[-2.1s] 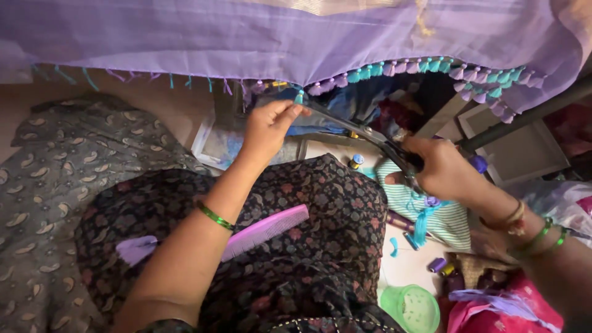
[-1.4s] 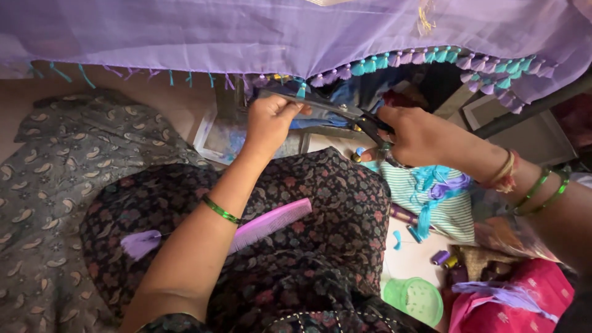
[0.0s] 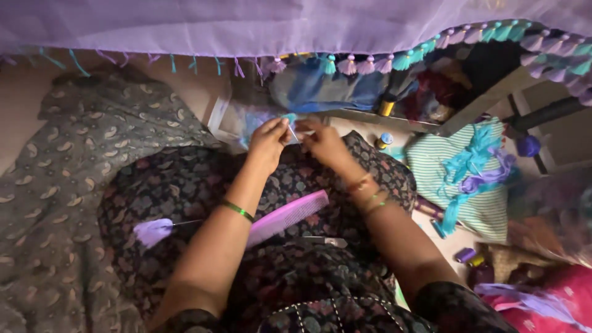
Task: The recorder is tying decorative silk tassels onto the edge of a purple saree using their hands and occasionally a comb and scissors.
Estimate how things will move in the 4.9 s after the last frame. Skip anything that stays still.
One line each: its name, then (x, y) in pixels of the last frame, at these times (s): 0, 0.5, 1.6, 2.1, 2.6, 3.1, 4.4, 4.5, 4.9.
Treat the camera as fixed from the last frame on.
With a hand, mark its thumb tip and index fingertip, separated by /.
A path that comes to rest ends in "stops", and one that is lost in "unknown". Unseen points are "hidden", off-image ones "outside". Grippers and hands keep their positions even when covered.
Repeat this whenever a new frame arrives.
short turquoise thread tuft: (290, 119) (269, 136) (261, 141) (264, 142) hidden hidden hidden hidden hidden
left hand: (285, 121)/(289, 120) (273, 142)/(271, 133) (266, 141)/(261, 131) (263, 139)/(260, 143) (259, 136)/(261, 138) (256, 136)/(257, 141) (266, 143)/(267, 140) stops
right hand: (302, 136)/(299, 128) (284, 156)/(286, 152) (292, 145)/(298, 148) (285, 149)/(292, 152) (280, 150)/(283, 149) (281, 148)/(285, 148) (287, 149)/(286, 149) stops

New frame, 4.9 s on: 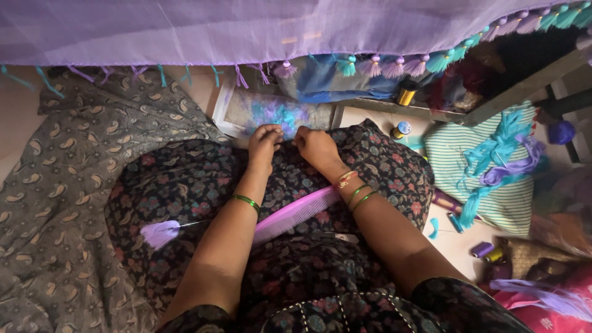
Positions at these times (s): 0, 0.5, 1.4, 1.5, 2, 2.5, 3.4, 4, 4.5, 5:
small green plastic basket: hidden hidden (485, 287) (485, 287) (463, 286) (442, 258) (453, 241) stops
short turquoise thread tuft: (435, 228) (435, 228) (435, 228) (435, 228) (435, 228) (435, 228) (496, 229) (367, 144) (347, 143) hidden
left hand: (278, 131)/(280, 127) (281, 131)/(282, 129) (274, 124)/(274, 123) (276, 125)/(275, 124) (280, 127)/(280, 129) (283, 128)/(282, 131) (283, 128)/(283, 132) (372, 158)/(364, 150) (342, 148)/(341, 153) (289, 114)/(281, 109)
right hand: (297, 139)/(298, 139) (293, 141)/(300, 137) (383, 132)/(381, 130) (444, 147)/(445, 147) (485, 300)/(485, 298) (459, 257)/(463, 259) (487, 237)/(491, 240) (378, 167)/(380, 159) (383, 153)/(389, 157) (468, 251)/(472, 252)

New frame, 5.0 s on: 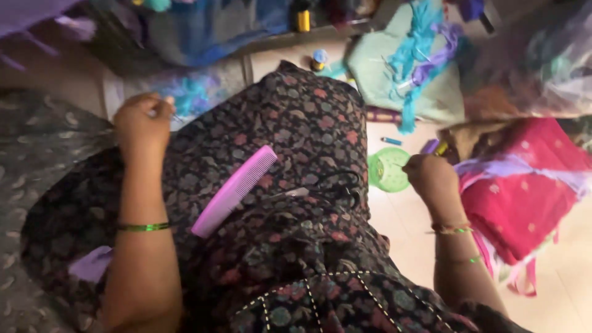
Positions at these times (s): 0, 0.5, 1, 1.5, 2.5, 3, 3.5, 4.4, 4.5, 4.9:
pink comb: (234, 190) (234, 190) (234, 190) (234, 190) (234, 190) (234, 190) (242, 201) (363, 112) (352, 122) (360, 122)
long turquoise silk thread bundle: hidden (418, 37) (418, 22) (491, 13) (250, 119) (204, 106) (261, 125) (315, 144) (313, 142) (304, 148)
left hand: (175, 104)/(164, 101) (110, 154)/(100, 148) (114, 150)/(102, 145) (157, 142)/(156, 137) (212, 151)/(209, 133) (208, 34)/(205, 23) unknown
right hand: (404, 168)/(409, 167) (378, 71)/(382, 70) (421, 41)/(417, 42) outside (229, 55)/(233, 48) (272, 129)/(264, 124) (273, 186)/(266, 173) (387, 130)/(391, 127) (376, 139)/(378, 133) (368, 143)/(372, 137)

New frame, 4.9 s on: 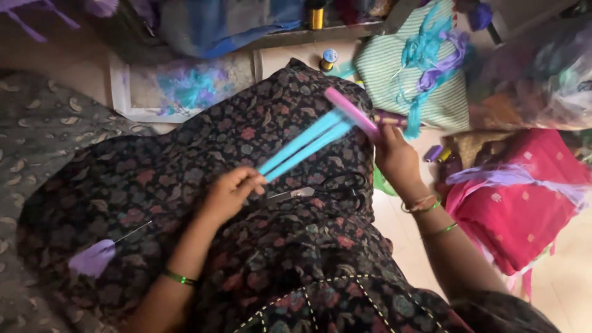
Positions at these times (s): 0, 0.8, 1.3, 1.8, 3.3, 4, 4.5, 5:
pink comb: (364, 123) (382, 115) (389, 111) (279, 201) stops
long turquoise silk thread bundle: (305, 145) (308, 144) (305, 143) (120, 82) (232, 98) (235, 92) (238, 100) (215, 138)
left hand: (257, 179)/(262, 183) (254, 185)/(258, 188) (240, 171)/(247, 170) (229, 153)/(227, 146) (209, 88)/(210, 82) (216, 101)/(220, 101) (220, 102)/(220, 97) (214, 105)/(204, 96)
right hand: (370, 145)/(375, 139) (385, 139)/(384, 134) (393, 132)/(399, 117) (253, 156)/(235, 134) (243, 74)/(216, 59) (260, 69)/(235, 63) (259, 67)/(234, 63) (231, 110)/(229, 86)

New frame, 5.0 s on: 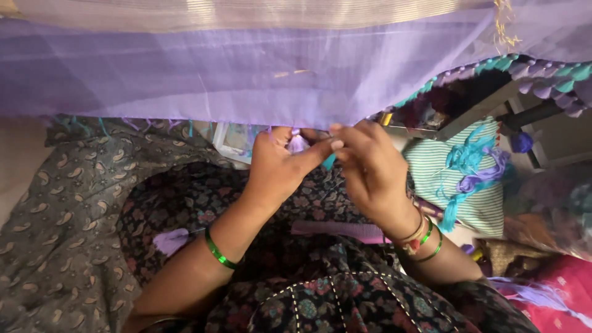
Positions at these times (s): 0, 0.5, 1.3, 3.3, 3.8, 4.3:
long turquoise silk thread bundle: (329, 161) (313, 141) (324, 162) (410, 72) (428, 67) (417, 161)
left hand: (334, 142)/(328, 136) (329, 138)/(323, 127) (348, 129)/(356, 125) (348, 130)/(349, 128) (340, 127)/(349, 126) (328, 131)/(335, 128)
right hand: (347, 146)/(357, 129) (369, 121)/(370, 118) (367, 124)/(370, 112) unknown

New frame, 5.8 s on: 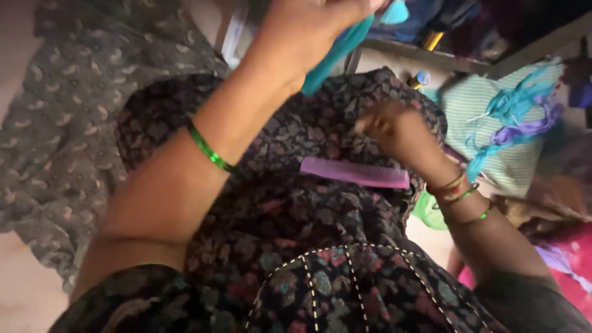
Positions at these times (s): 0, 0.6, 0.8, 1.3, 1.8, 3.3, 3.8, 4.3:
pink comb: (355, 173) (496, 53) (508, 69) (535, 32) (486, 54) (338, 158) stops
long turquoise silk thread bundle: (335, 54) (366, 76) (365, 65) (364, 77) (352, 61) (370, 37) (376, 42) (366, 29)
left hand: outside/(374, 5) (388, 6)/(391, 23) (390, 3)/(392, 12) (383, 12)/(381, 20) (381, 11)/(378, 25) (362, 59)/(357, 49) (383, 16)/(388, 35) (367, 42)/(362, 33)
right hand: (361, 131)/(361, 117) (462, 70)/(458, 56) (472, 73)/(454, 55) (475, 56)/(461, 55) (450, 66)/(440, 48) (375, 16)/(367, 21) (387, 43)/(365, 59) outside/(373, 13)

